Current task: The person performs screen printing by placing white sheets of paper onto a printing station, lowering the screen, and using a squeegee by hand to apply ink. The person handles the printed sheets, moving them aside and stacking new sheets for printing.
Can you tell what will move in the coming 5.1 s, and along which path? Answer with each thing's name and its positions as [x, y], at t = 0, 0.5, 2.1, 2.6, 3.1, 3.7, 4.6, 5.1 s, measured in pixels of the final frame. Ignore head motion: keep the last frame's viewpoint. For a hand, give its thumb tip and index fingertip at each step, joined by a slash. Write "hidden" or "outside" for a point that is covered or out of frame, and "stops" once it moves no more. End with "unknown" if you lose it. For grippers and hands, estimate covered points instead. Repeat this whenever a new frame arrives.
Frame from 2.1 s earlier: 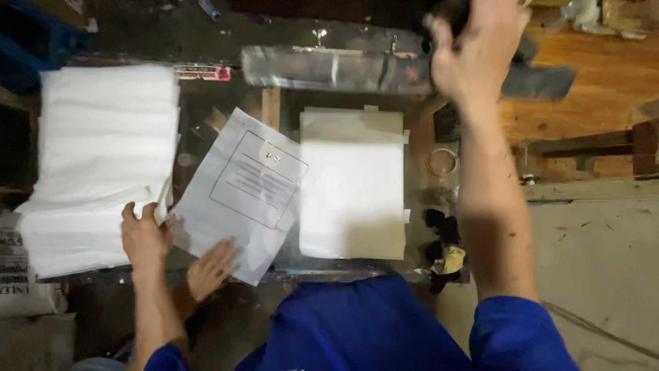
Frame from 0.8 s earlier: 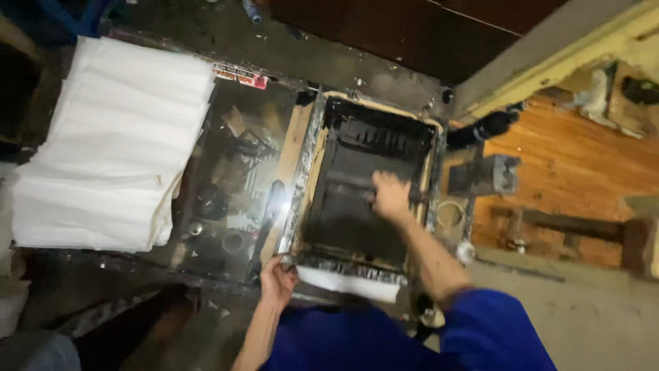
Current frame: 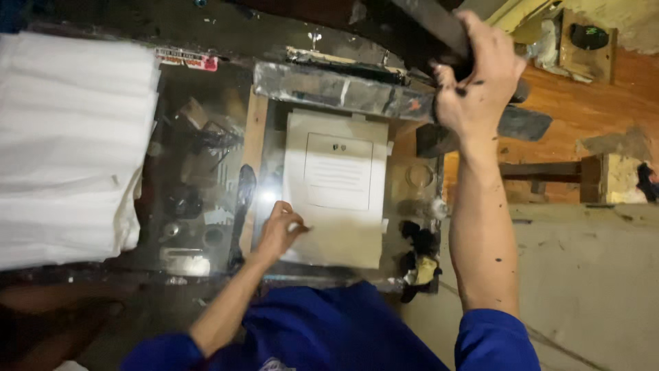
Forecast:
hinged screen printing frame: [355, 74] [356, 59] [338, 151] [363, 61] [342, 124] [330, 160] [323, 135] [321, 154]
black ink squeegee: [443, 36] [449, 9] [362, 181] [478, 40] [388, 85] [341, 108] [330, 186] [334, 122]
thin white sheet: [335, 191] [159, 209] [159, 209] [159, 209] hidden hidden hidden hidden
thin white sheet: hidden [334, 208] [334, 208] [338, 187] [179, 195] [179, 195] hidden hidden
left hand: [307, 229]/[300, 228] [119, 205]/[108, 185] [285, 220]/[266, 216] [302, 221]/[300, 218] [95, 220]/[83, 205] [285, 245]/[268, 233] [278, 234]/[252, 225] [279, 239]/[260, 233]
right hand: [439, 68]/[459, 19] [444, 55]/outside [378, 206]/[383, 181] [456, 47]/[470, 33] unknown

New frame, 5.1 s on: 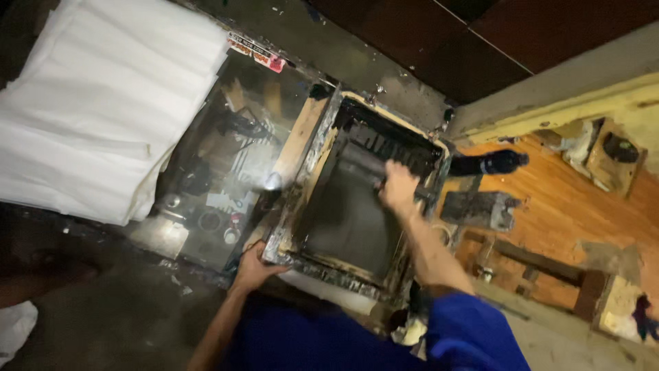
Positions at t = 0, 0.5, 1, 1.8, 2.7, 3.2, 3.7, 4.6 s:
hinged screen printing frame: [358, 196] [385, 201] [464, 118] [371, 206] [371, 198] [418, 194] [465, 126] [359, 195]
black ink squeegee: [379, 168] [405, 251] [586, 128] [378, 246] [364, 231] [501, 195] [581, 140] [392, 140]
thin white sheet: [327, 292] [327, 292] [359, 227] [170, 162] [170, 162] [170, 162] hidden hidden
thin white sheet: hidden hidden hidden [329, 290] [329, 290] [349, 239] [295, 203] [71, 246]
left hand: [292, 267]/[274, 253] [323, 258]/[306, 231] [320, 253]/[312, 251] [295, 271]/[279, 256] [287, 265]/[271, 258] [303, 264]/[298, 247] [222, 209]/[229, 200] [292, 266]/[279, 247]
right hand: [381, 186]/[388, 164] [412, 277]/[426, 261] [561, 122]/[609, 105] [375, 264]/[387, 241] [366, 237]/[374, 216] [501, 227]/[540, 196] [586, 124]/[605, 160] [390, 158]/[402, 141]

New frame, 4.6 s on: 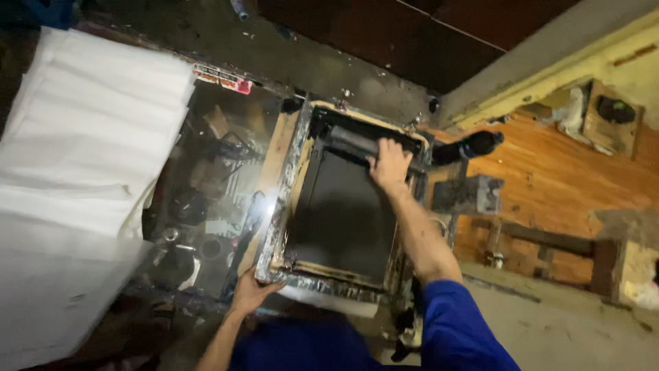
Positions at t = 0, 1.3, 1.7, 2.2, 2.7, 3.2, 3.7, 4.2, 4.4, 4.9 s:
hinged screen printing frame: [345, 206] [345, 198] [349, 206] [380, 186] [421, 113] [360, 223] [346, 196] [343, 197] [345, 204] [391, 172]
black ink squeegee: [369, 147] [365, 142] [338, 263] [461, 181] [523, 77] [380, 250] [338, 244] [357, 177] [337, 273] [487, 171]
thin white sheet: [327, 301] [327, 301] [327, 301] [338, 246] [281, 223] [110, 204] [110, 204] [110, 204] [110, 204] hidden
thin white sheet: hidden hidden hidden hidden [319, 301] [319, 301] [319, 301] [319, 301] [319, 301] [342, 239]
left hand: [286, 287]/[272, 269] [285, 279]/[268, 267] [288, 288]/[262, 272] [295, 275]/[291, 255] [216, 232]/[217, 220] [266, 279]/[257, 250] [277, 282]/[259, 266] [281, 280]/[266, 270] [280, 289]/[265, 275] [300, 268]/[293, 268]
right hand: [370, 166]/[379, 147] [372, 157]/[376, 139] [345, 282]/[346, 257] [462, 216]/[485, 183] [514, 87]/[559, 54] [389, 268]/[399, 247] [353, 247]/[350, 224] [362, 200]/[364, 173] [340, 285]/[341, 266] [474, 195]/[512, 150]

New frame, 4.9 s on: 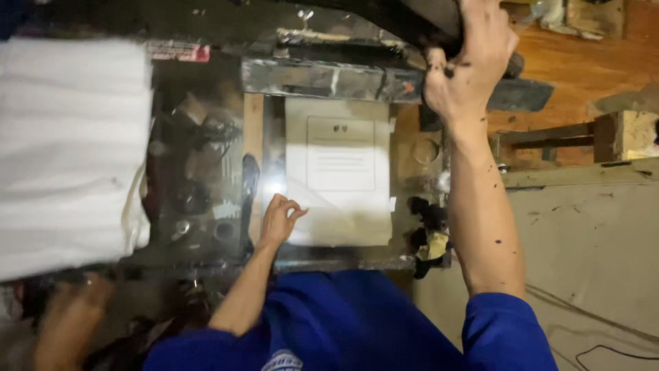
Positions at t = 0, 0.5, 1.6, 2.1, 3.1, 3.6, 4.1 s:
hinged screen printing frame: [350, 62] [357, 22] [329, 138] [335, 137] outside [324, 159] [324, 125]
black ink squeegee: [443, 26] outside [337, 70] [345, 200] outside [354, 181] [334, 162]
thin white sheet: [338, 173] [233, 186] hidden hidden hidden hidden hidden
thin white sheet: hidden [336, 236] [336, 236] [336, 236] [237, 173] [168, 177] [168, 177]
left hand: [305, 210]/[299, 211] [139, 188]/[125, 180] [264, 223]/[269, 226] [279, 228]/[276, 224] [152, 191]/[152, 182] [292, 233]/[273, 220] [279, 221]/[262, 215]
right hand: [438, 61]/outside outside [347, 83]/[344, 63] [362, 212]/[354, 192] outside [367, 195]/[366, 171] [345, 170]/[344, 139]

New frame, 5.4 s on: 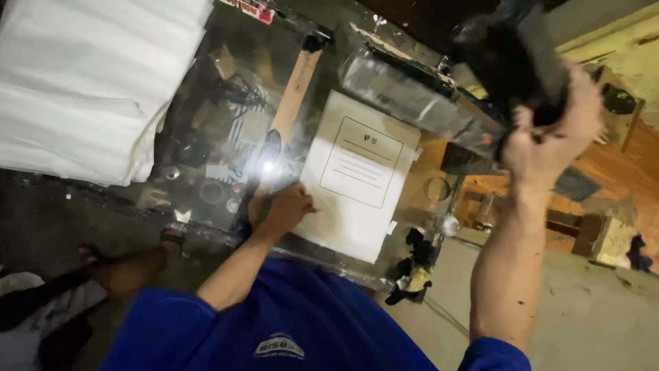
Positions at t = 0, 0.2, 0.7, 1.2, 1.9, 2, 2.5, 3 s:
hinged screen printing frame: [427, 93] [468, 46] [395, 137] [366, 142] [359, 141] [353, 145] [415, 99] [483, 31]
black ink squeegee: [520, 62] [575, 2] [459, 143] [345, 210] [363, 163] [344, 208] [504, 95] [601, 21]
thin white sheet: [352, 175] [354, 173] [170, 115] [170, 115] hidden hidden hidden hidden
thin white sheet: hidden hidden [321, 236] [321, 236] [321, 236] [321, 236] [350, 183] [325, 155]
left hand: [316, 209]/[308, 208] [297, 184]/[294, 170] [243, 169]/[225, 155] [284, 218]/[268, 203] [287, 215]/[268, 204] [295, 208]/[275, 190] [307, 209]/[305, 183] [251, 167]/[250, 155]
right hand: [524, 105]/[552, 67] [574, 40]/outside [475, 180]/[501, 149] [350, 229]/[353, 199] [367, 180]/[373, 147] [352, 225]/[355, 198] [515, 138]/[539, 110] [582, 5]/[590, 18]

